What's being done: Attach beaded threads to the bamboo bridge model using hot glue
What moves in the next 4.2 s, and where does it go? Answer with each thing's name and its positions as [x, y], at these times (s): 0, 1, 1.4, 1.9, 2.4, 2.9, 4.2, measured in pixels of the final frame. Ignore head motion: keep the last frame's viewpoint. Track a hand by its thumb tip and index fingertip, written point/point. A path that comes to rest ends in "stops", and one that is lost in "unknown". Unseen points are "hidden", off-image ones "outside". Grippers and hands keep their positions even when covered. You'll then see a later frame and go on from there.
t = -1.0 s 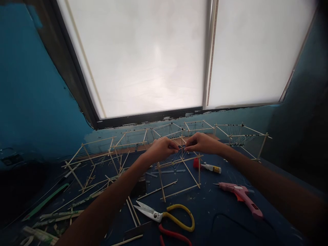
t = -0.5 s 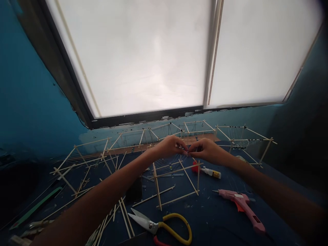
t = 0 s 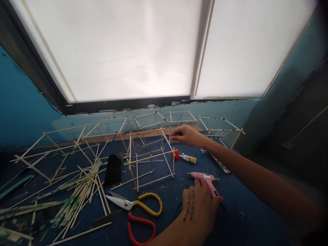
pink hot glue gun: [207, 181] [206, 180] [216, 216] [75, 148] [135, 121] [147, 127] [109, 165]
left hand: [220, 201]/[207, 190] [216, 199]/[201, 175] outside/[207, 213] [72, 145]/[90, 141] [142, 127]/[140, 129] [152, 136]/[150, 138] [129, 160]/[121, 164]

